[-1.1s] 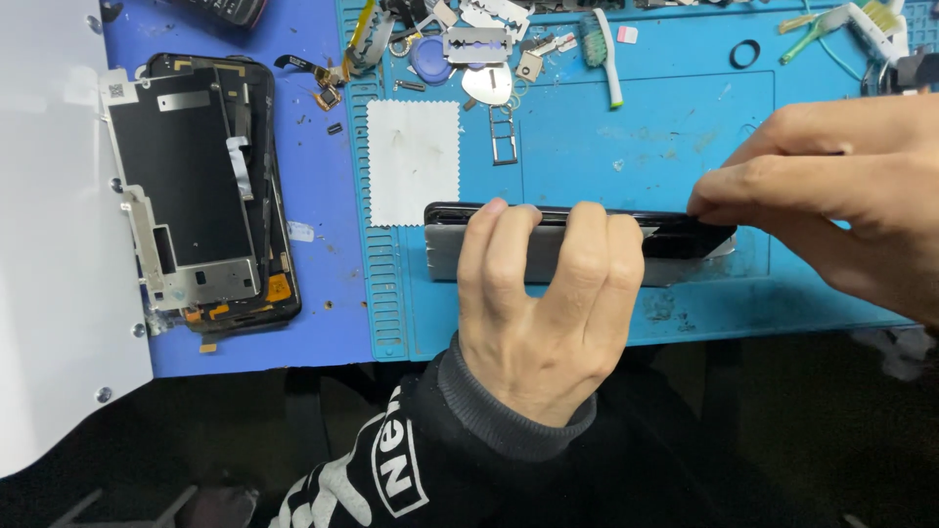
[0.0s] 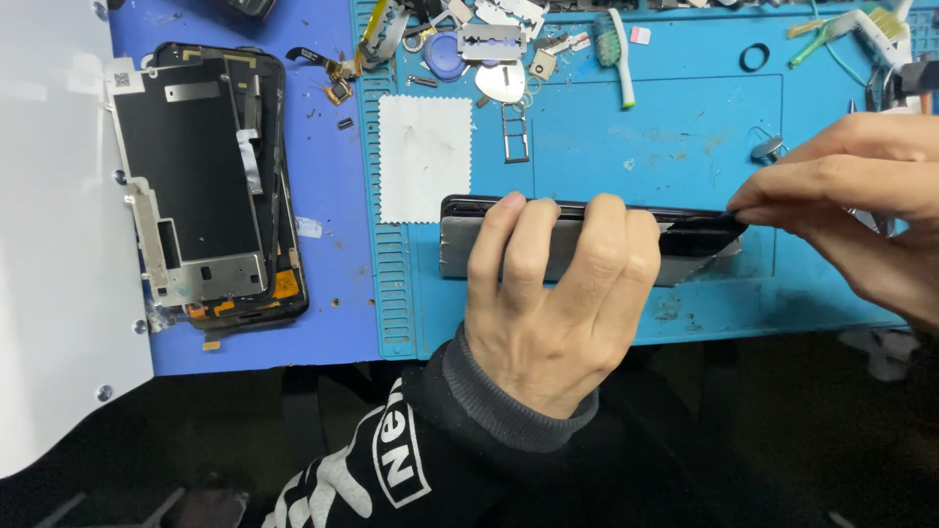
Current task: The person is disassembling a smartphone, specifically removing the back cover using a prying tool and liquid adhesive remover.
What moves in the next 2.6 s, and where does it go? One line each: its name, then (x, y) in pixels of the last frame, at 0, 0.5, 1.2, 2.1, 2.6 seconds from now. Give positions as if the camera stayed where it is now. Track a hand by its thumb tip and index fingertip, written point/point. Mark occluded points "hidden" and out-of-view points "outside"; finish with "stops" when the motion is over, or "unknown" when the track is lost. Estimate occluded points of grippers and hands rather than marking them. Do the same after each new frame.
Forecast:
blue plastic pry pick: (729, 216) (737, 215) (753, 201) (747, 201) (763, 199)
left hand: (616, 247)/(636, 219) (616, 241)/(636, 218) (629, 254)/(636, 205) (631, 255)/(635, 202) (627, 263)/(630, 205)
right hand: (752, 211)/(742, 196) (758, 212)/(751, 194) (840, 159)/(791, 129) (762, 205)/(769, 193) (763, 205)/(771, 195)

